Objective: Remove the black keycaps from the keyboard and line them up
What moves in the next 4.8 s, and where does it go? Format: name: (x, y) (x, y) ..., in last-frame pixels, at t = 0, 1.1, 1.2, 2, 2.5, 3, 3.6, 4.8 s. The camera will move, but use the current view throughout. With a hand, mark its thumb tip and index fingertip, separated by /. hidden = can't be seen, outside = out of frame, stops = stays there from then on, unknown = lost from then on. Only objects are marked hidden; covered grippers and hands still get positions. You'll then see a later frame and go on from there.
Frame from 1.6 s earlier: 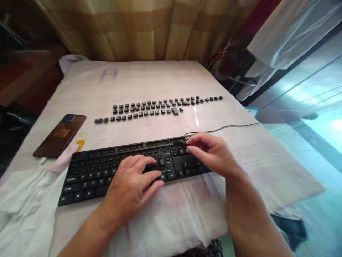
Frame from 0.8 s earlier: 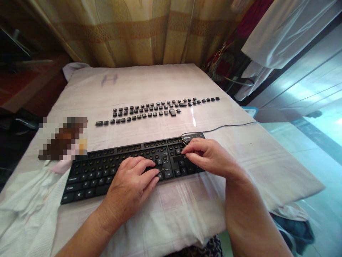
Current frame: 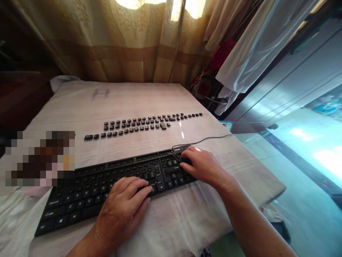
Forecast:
wire keycap puller with black handle: (185, 160) (175, 175) (175, 176) (177, 177) (177, 177) stops
left hand: (146, 195)/(152, 189) (146, 196)/(153, 191) (147, 197)/(154, 192) (148, 198)/(155, 195) (148, 199)/(155, 194) (155, 193)/(157, 186) (156, 190)/(156, 189) (148, 195)/(153, 190)
right hand: (183, 163)/(182, 160) (179, 171)/(179, 177) (179, 173)/(176, 177) (180, 175)/(175, 177) (180, 177)/(174, 177) (181, 178)/(175, 178) (181, 178)/(175, 178) (183, 181)/(174, 177)

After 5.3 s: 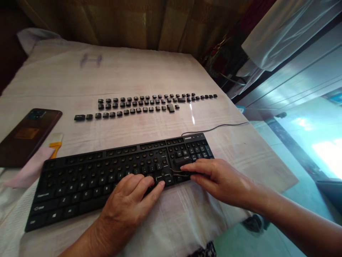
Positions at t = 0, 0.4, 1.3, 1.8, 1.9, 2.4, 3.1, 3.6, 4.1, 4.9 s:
wire keycap puller with black handle: (186, 172) (184, 172) (186, 172) (188, 172) (189, 170) (212, 176) (231, 166) (230, 166) (228, 167) (226, 167)
long black keycap: (182, 160) (182, 160) (182, 160) (182, 160) (182, 160) (182, 160) (180, 160) (157, 173) (160, 172) (165, 172)
left hand: (148, 194)/(162, 185) (148, 194)/(163, 184) (149, 193)/(163, 185) (151, 192)/(164, 185) (150, 192)/(163, 184) (147, 197)/(158, 186) (178, 165)/(172, 162) (154, 175)/(152, 170) (156, 180)/(154, 172) (159, 176)/(163, 172)
right hand: (192, 175)/(179, 170) (195, 174)/(179, 169) (195, 174)/(183, 169) (201, 174)/(188, 170) (201, 172)/(187, 167) (238, 204)/(201, 168) (229, 156)/(209, 155) (225, 156)/(207, 156) (221, 156)/(205, 157) (217, 156)/(203, 157)

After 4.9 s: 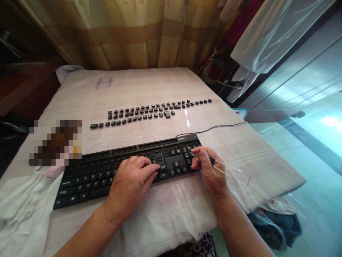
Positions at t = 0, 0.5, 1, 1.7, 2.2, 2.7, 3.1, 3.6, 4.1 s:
wire keycap puller with black handle: (210, 160) (209, 160) (209, 161) (195, 133) (186, 140) (183, 144) (182, 145) (181, 146) (183, 142)
left hand: (154, 170)/(158, 168) (156, 170)/(158, 172) (157, 172)/(158, 176) (116, 166)/(119, 162) (110, 171)/(115, 166) (107, 171)/(111, 165) (106, 169)/(111, 165) (107, 169)/(112, 164) (110, 168)/(115, 165)
right hand: (201, 150)/(192, 153) (201, 151)/(192, 153) (201, 151)/(191, 152) (180, 137)/(179, 137) (176, 146)/(176, 142) (175, 149)/(174, 146) (175, 150)/(174, 147) (174, 150)/(172, 149) (174, 147)/(175, 146)

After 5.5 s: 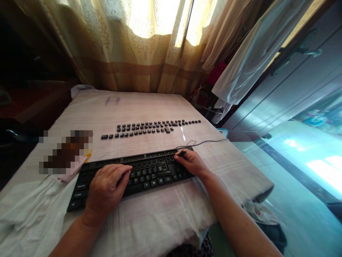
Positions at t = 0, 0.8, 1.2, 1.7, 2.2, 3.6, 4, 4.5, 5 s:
wire keycap puller with black handle: (182, 153) (183, 154) (174, 160) (167, 167) (171, 152) (155, 168) stops
small black keycap: (173, 159) (169, 165) (158, 171) (154, 171) (142, 166) (176, 133) (176, 127) stops
left hand: (128, 172)/(130, 169) (151, 177)/(152, 168) (159, 173)/(162, 169) (153, 173)/(154, 170) (144, 168)/(142, 166) (135, 164)/(136, 155) stops
right hand: (175, 157)/(174, 159) (173, 158)/(172, 161) (163, 165)/(162, 169) (158, 171)/(156, 172) (160, 155)/(158, 154) (176, 134)/(176, 131) (176, 128)/(176, 128) stops

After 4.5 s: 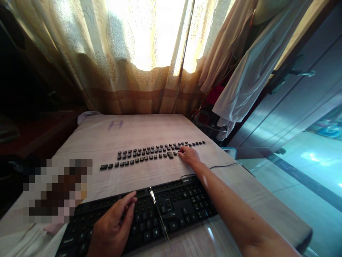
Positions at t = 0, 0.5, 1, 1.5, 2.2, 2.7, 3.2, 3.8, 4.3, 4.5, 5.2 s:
wire keycap puller with black handle: (158, 209) (158, 209) (158, 209) (158, 209) (158, 210) (214, 166) (201, 183) (197, 188) (191, 187) (188, 190) (195, 189)
left hand: (135, 207)/(137, 194) (134, 208)/(137, 195) (134, 208)/(137, 195) (135, 207)/(138, 195) (136, 209)/(138, 197) (147, 219)/(151, 207) (153, 223)/(158, 215) stops
right hand: (179, 153)/(179, 153) (179, 153)/(180, 154) (179, 153)/(177, 150) (182, 155)/(179, 146) (159, 204)/(156, 203) (201, 166)/(201, 162) (190, 186)/(192, 186) (187, 191)/(187, 192) (184, 193)/(184, 195) (182, 194)/(184, 197) (185, 192)/(185, 194)

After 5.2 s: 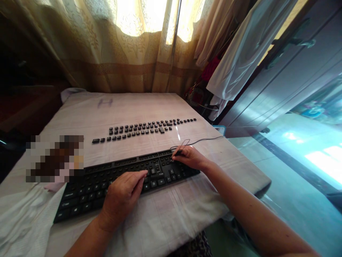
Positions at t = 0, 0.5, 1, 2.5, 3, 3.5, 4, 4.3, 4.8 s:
wire keycap puller with black handle: (179, 152) (181, 150) (183, 148) (155, 174) stops
small black keycap: (173, 160) (173, 160) (173, 160) (173, 159) (169, 163) (151, 183) (149, 181) (152, 178) (175, 132)
left hand: (142, 180)/(147, 174) (152, 189)/(154, 173) (151, 188)/(153, 174) (146, 183)/(148, 180) (146, 183)/(149, 174) (152, 188)/(152, 180) (149, 185)/(148, 181) (148, 183)/(147, 177) (136, 176)/(137, 168)
right hand: (172, 158)/(171, 160) (173, 156)/(173, 159) (176, 153)/(177, 156) (171, 158)/(171, 155) (169, 163)/(166, 163) (156, 187)/(147, 189) (154, 184)/(146, 180) (156, 180)/(150, 177) (176, 134)/(175, 132)

